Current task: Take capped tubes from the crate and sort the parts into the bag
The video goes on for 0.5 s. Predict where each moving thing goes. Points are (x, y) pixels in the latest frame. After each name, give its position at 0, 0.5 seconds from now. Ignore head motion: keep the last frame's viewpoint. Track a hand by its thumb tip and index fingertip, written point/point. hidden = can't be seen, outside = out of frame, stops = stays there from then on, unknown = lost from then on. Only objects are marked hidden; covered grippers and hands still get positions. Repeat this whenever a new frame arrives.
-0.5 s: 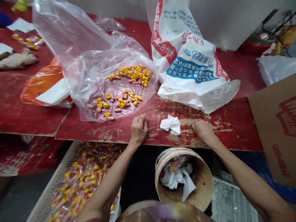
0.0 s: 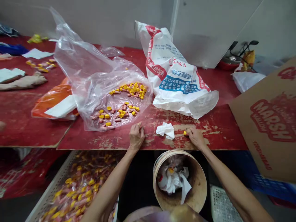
left hand: (142, 128)/(143, 122) (161, 135)/(163, 129)

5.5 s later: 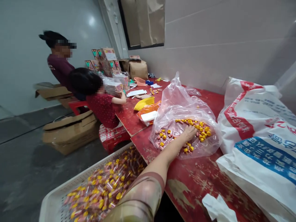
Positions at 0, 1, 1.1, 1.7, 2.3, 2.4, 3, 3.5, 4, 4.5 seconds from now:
pink tube with yellow cap: hidden hidden (210, 172) (219, 194) (240, 215) (248, 221) outside outside outside hidden
left hand: (195, 132)/(195, 133) (199, 149)/(198, 148) (207, 170)/(204, 167) (214, 182)/(217, 185) (229, 200)/(223, 198) (232, 202)/(228, 201) outside/(229, 214) outside outside (204, 184)/(207, 188)

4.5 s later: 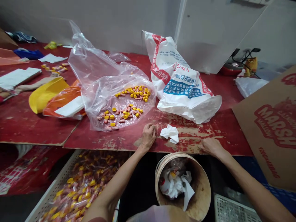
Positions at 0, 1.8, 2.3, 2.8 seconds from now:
crumpled white tissue: (170, 133) (171, 128) (163, 128) (170, 126)
pink tube with yellow cap: hidden (193, 143) (164, 129) (84, 180)
left hand: (155, 127)/(157, 128) (175, 133)/(173, 131) (167, 135)/(168, 129) (89, 181)/(91, 176)

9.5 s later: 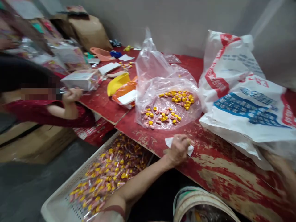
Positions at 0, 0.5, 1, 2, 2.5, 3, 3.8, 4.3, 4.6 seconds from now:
crumpled white tissue: (179, 146) (152, 132) (128, 120) stops
pink tube with yellow cap: hidden (140, 119) (134, 110) (221, 178) (233, 176) (221, 172) (200, 164) (188, 149) (198, 158)
left hand: (188, 145)/(192, 142) (136, 123)/(140, 118) (132, 111)/(130, 108) (216, 178)/(222, 172) (191, 153)/(197, 148) (183, 149)/(188, 143) (205, 169)/(204, 164) (192, 150)/(190, 144) (204, 162)/(198, 155)

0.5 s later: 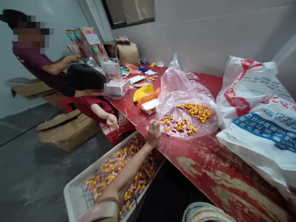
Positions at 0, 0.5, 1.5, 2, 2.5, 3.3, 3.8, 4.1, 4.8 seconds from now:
crumpled white tissue: (167, 138) (147, 123) stops
pink tube with yellow cap: (160, 123) (156, 115) (238, 192) (254, 201) (238, 191) (215, 176) (203, 159) (213, 169) hidden
left hand: (157, 126)/(161, 122) (155, 115)/(153, 113) (233, 191)/(239, 187) (205, 164)/(212, 160) (197, 158)/(203, 154) (220, 182)/(220, 178) (207, 160)/(205, 154) (219, 174)/(213, 166) (205, 164)/(211, 164)

